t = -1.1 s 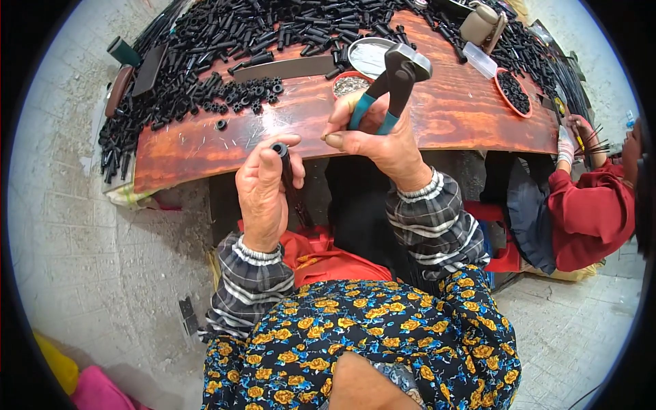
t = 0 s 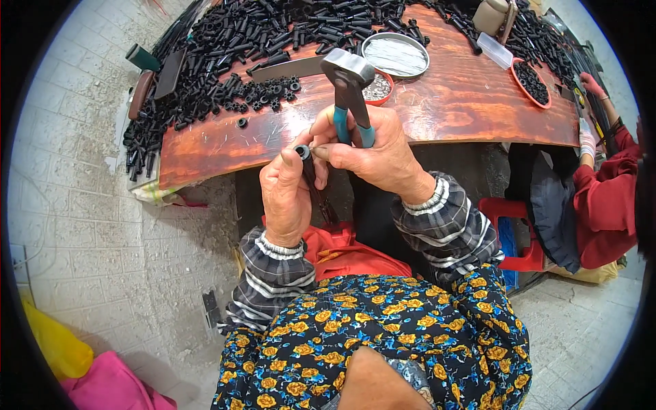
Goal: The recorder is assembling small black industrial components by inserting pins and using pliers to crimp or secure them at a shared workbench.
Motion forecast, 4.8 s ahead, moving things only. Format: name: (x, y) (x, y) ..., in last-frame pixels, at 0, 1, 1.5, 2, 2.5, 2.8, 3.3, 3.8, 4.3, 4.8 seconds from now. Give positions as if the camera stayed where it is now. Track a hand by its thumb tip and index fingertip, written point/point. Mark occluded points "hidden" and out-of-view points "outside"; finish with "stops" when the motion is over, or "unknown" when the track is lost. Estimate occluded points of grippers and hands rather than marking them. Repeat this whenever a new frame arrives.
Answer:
end-cutting pliers with teal handles: (350, 94) (341, 98) (339, 91) (337, 91) (301, 116) (306, 110) (304, 111) (305, 112) (323, 156) (340, 161)
black plastic tube component: (305, 160) (307, 161) (308, 162) (309, 162) (308, 164) (308, 162) (307, 162) (307, 162) (289, 169) (274, 175)
right hand: (326, 152)/(315, 138) (322, 154)/(313, 137) (324, 153)/(313, 141) (326, 150)/(312, 138) (328, 151)/(312, 140) (328, 152)/(312, 139) (326, 150)/(310, 137) (326, 149)/(310, 136) (319, 160)/(313, 146) (362, 168)/(366, 155)

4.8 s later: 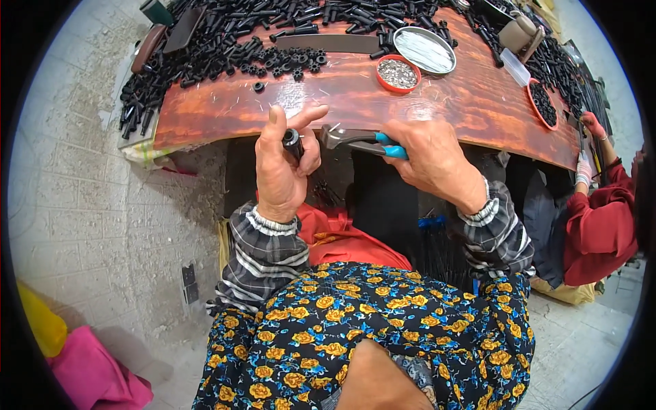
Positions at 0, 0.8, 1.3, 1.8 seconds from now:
end-cutting pliers with teal handles: (362, 140) (340, 137) (331, 138) (338, 147)
black plastic tube component: (293, 143) (293, 147) (286, 148) (274, 153)
left hand: (268, 109)/(327, 112) (261, 114)/(325, 121) (252, 119)/(318, 124) (242, 120)/(310, 129)
right hand: (384, 152)/(390, 139) (377, 138)/(368, 110) (358, 134)/(373, 124) (365, 154)/(379, 138)

